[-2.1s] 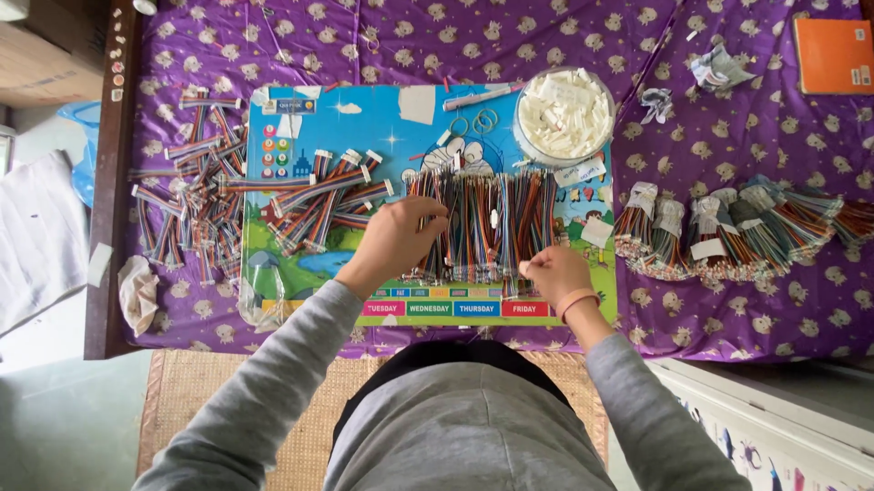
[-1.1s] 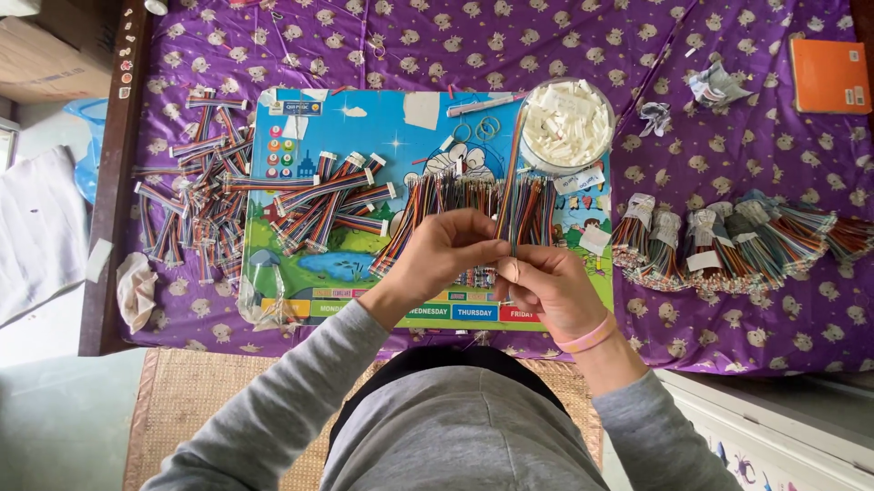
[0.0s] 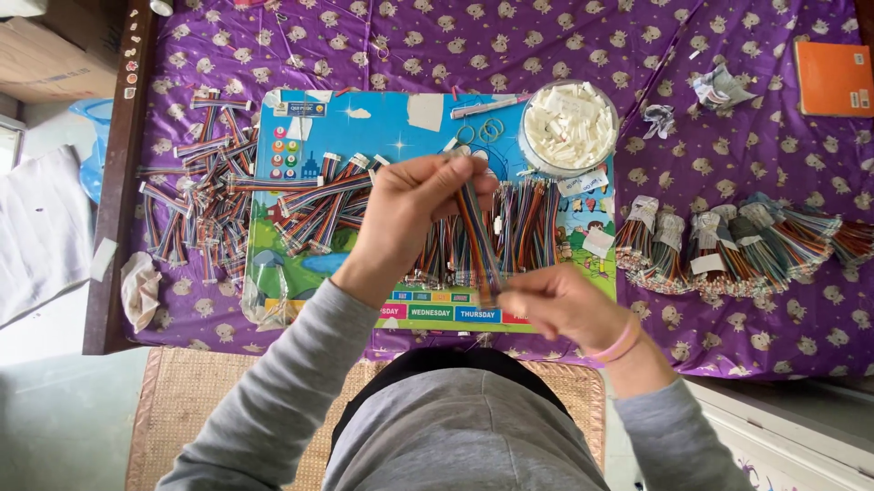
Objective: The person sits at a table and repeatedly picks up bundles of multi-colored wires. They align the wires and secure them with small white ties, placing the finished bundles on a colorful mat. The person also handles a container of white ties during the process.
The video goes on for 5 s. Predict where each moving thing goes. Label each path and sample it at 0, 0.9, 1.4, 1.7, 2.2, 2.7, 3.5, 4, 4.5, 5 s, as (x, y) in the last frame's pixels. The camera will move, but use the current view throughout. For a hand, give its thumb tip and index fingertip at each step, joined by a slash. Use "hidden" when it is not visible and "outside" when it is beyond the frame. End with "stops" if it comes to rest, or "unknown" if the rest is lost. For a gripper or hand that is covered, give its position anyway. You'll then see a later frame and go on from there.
multi-colored wire bundle: (474, 232) (471, 302) (442, 295) (440, 320) (440, 324) (414, 303) (416, 296) (419, 302) (421, 298) (427, 292)
left hand: (469, 159)/(487, 167) (521, 261)/(513, 279) (480, 249)/(489, 266) (491, 292)/(494, 302) (497, 309)/(498, 314) (480, 296)/(483, 299) (478, 293)/(481, 296) (484, 293)/(481, 302) (480, 286)/(481, 304) (475, 280)/(479, 301)
right hand: (502, 302)/(484, 298) (511, 230)/(502, 243) (524, 256)/(508, 231) (506, 271)/(491, 241) (503, 291)/(485, 277) (513, 283)/(497, 272) (514, 283)/(499, 271) (509, 286)/(501, 278) (501, 280)/(496, 275) (500, 283)/(495, 276)

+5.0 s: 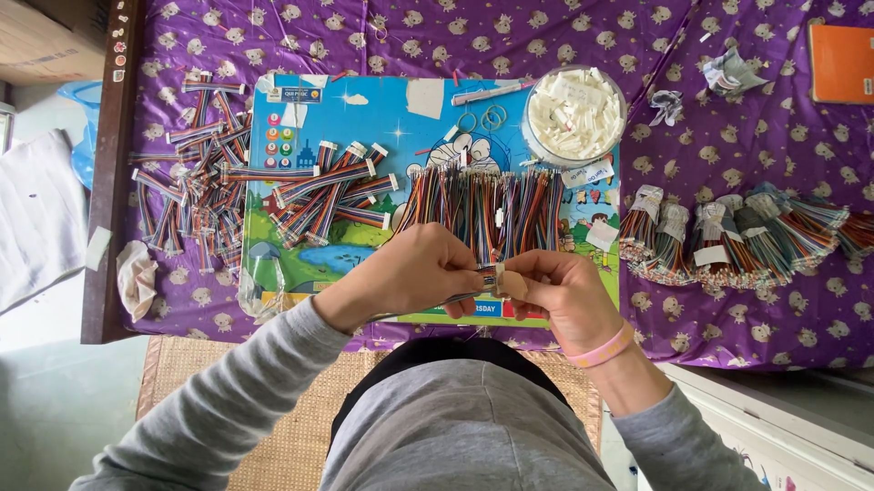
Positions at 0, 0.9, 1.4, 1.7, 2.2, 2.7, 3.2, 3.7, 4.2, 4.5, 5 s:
multi-colored wire bundle: (429, 300) (428, 309) (377, 278) (345, 259) stops
multi-colored wire bundle: hidden hidden hidden hidden (520, 234) (501, 219) (500, 198) (477, 230) (467, 310) stops
left hand: (479, 281)/(482, 302) (482, 284)/(476, 311) (363, 207)/(364, 187) (447, 230)/(455, 217) (467, 266)/(473, 265) (516, 250)/(515, 257) (521, 257)/(533, 276) (464, 170)/(483, 179) (514, 262)/(491, 286) (517, 272)/(514, 285) (518, 273)/(506, 291)
right hand: (504, 280)/(499, 273) (493, 280)/(490, 273) (540, 268)/(541, 276) (513, 267)/(517, 268) (527, 257)/(534, 265) (521, 267)/(505, 282) (514, 282)/(507, 297) (503, 306)/(500, 330) (511, 237)/(499, 233) (521, 239)/(500, 237) (521, 241)/(506, 244)

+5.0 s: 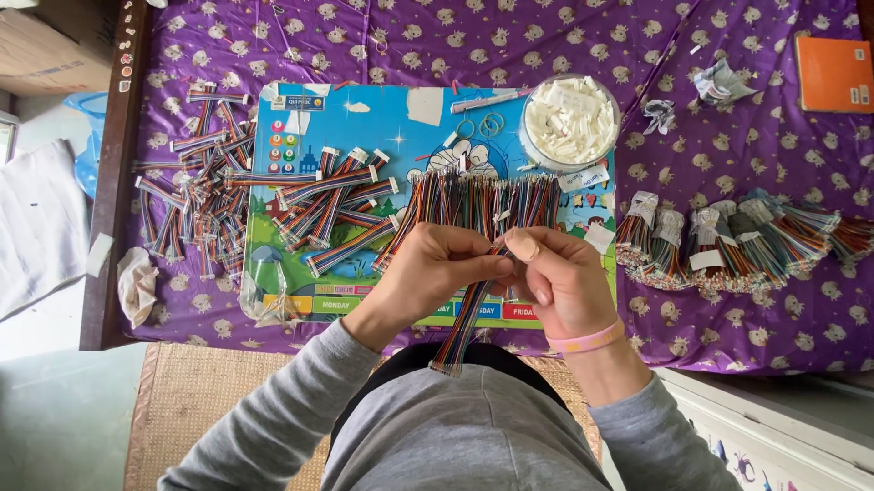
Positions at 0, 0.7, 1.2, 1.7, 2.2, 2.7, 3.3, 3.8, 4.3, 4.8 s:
multi-colored wire bundle: (470, 307) (464, 285) (453, 289) (453, 293) (441, 287) (434, 308) (425, 306) (425, 304) (421, 307) (422, 314)
left hand: (516, 266)/(504, 284) (509, 243)/(514, 255) (506, 254)/(510, 268) (500, 257)/(505, 268) (487, 252)/(492, 263) (493, 298)/(495, 302) (489, 302)/(492, 305) (488, 302)/(493, 305) (487, 301)/(490, 307) (491, 311)/(496, 316)
right hand: (519, 238)/(504, 242) (526, 219)/(521, 256) (511, 220)/(530, 280) (504, 220)/(533, 291) (516, 256)/(504, 213) (511, 279)/(494, 266) (526, 284)/(509, 275) (524, 287)/(508, 278) (521, 286)/(506, 275) (525, 296)/(508, 282)

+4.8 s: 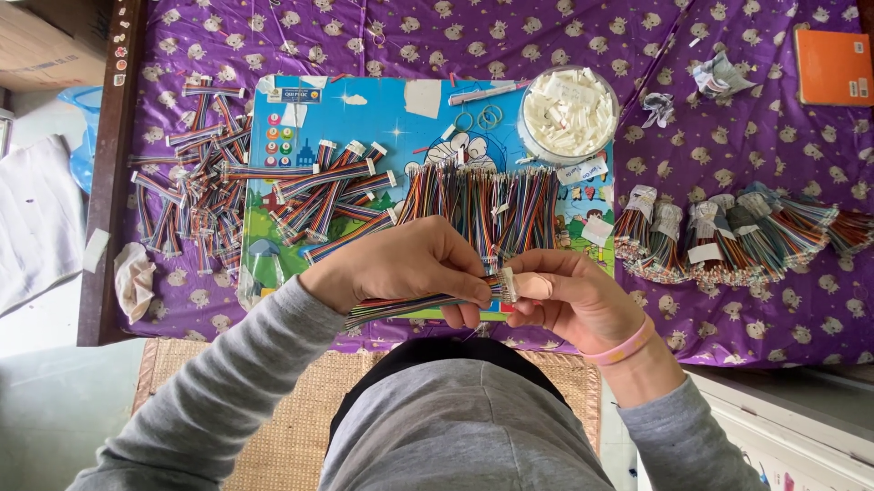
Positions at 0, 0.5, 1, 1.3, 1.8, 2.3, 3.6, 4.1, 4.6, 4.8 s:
multi-colored wire bundle: (421, 303) (419, 301) (420, 300) (420, 301) (427, 305) (430, 290) (344, 185) (320, 201) stops
clear round container of white ties: (569, 113) (569, 113) (569, 113) (569, 113) (569, 113) (569, 113) (597, 101) (581, 103) (564, 113) (564, 113)
left hand: (490, 299)/(496, 305) (488, 302)/(493, 307) (486, 298)/(493, 303) (482, 292)/(488, 302) (483, 289)/(484, 309) (477, 284)/(480, 306) (394, 182)/(396, 167) (405, 170)/(408, 159) (423, 173)/(427, 167) (428, 175)/(432, 172)
right hand: (525, 286)/(507, 272) (514, 290)/(503, 277) (507, 285)/(500, 270) (503, 285)/(499, 274) (495, 285)/(492, 279) (490, 283)/(492, 277) (584, 94)/(628, 73) (556, 112)/(584, 103) (570, 98)/(575, 117) (592, 54)/(582, 83)

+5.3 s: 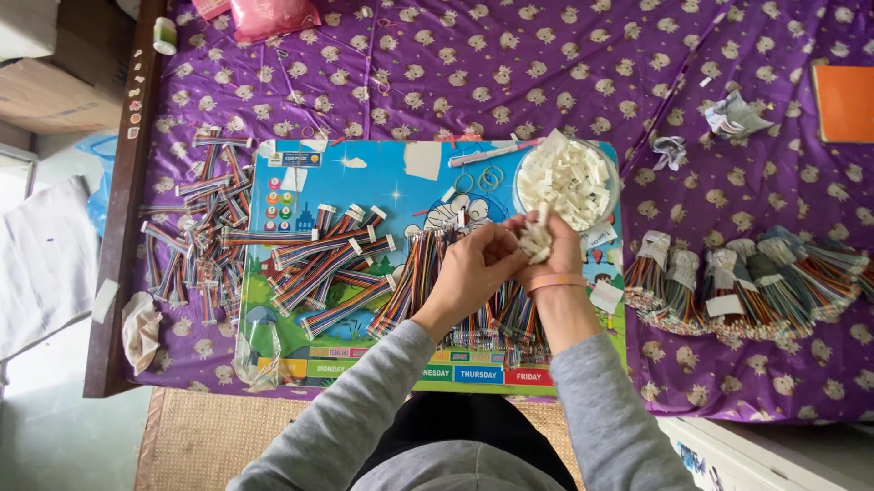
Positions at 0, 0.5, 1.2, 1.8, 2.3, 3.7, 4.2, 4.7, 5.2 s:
multi-colored wire bundle: hidden hidden (513, 290) (521, 295) (487, 278) (463, 388) (452, 395) (433, 365) (439, 386)
handful of small white ties: (535, 239) (567, 213) (585, 232) (552, 358) hidden hidden (542, 372) (528, 341) (519, 353)
left hand: (525, 258)/(517, 250) (468, 278)/(469, 278) (532, 336)/(511, 305) (501, 307)/(502, 316) (501, 323)/(474, 356) (496, 342)/(496, 353) (495, 352)/(490, 367) (470, 321)/(481, 326) (482, 356)/(489, 361)
right hand: (536, 205)/(525, 215) (585, 185)/(565, 192) (597, 191)/(573, 194) (532, 314)/(527, 339) (493, 345)/(494, 352) (501, 308)/(487, 310) (498, 322)/(483, 326) (522, 299)/(492, 287) (492, 311)/(480, 297)

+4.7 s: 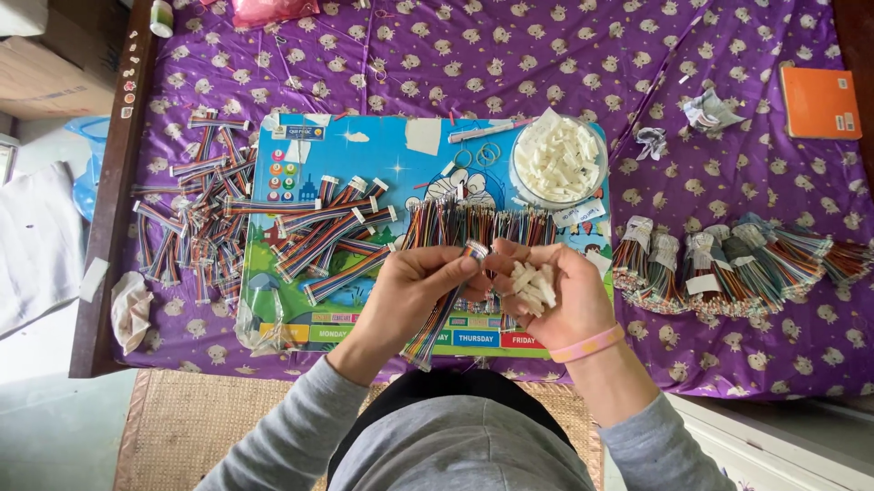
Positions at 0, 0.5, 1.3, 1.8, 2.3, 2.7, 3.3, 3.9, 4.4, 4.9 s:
multi-colored wire bundle: (444, 306) (446, 333) (431, 320) (430, 332) (422, 323) (417, 321) stops
handful of small white ties: (531, 288) (521, 304) (530, 308) (527, 296) (541, 316) (538, 318) (542, 322) (545, 324) (543, 327) (541, 330)
left hand: (480, 262)/(489, 269) (490, 298)/(496, 304) (477, 295)/(483, 300) (487, 321)/(490, 324) (482, 311)/(485, 312) (481, 310)/(482, 311) (479, 314)/(482, 315) (484, 318)/(488, 316) (479, 317)/(480, 320) (482, 320)/(480, 323)
right hand: (526, 248)/(496, 238) (495, 264)/(482, 253) (505, 286)/(492, 274) (492, 302)/(478, 294) (511, 296)/(495, 284) (510, 298)/(494, 284) (513, 302)/(496, 288) (512, 306)/(499, 291) (513, 307)/(498, 293) (504, 310)/(493, 297)

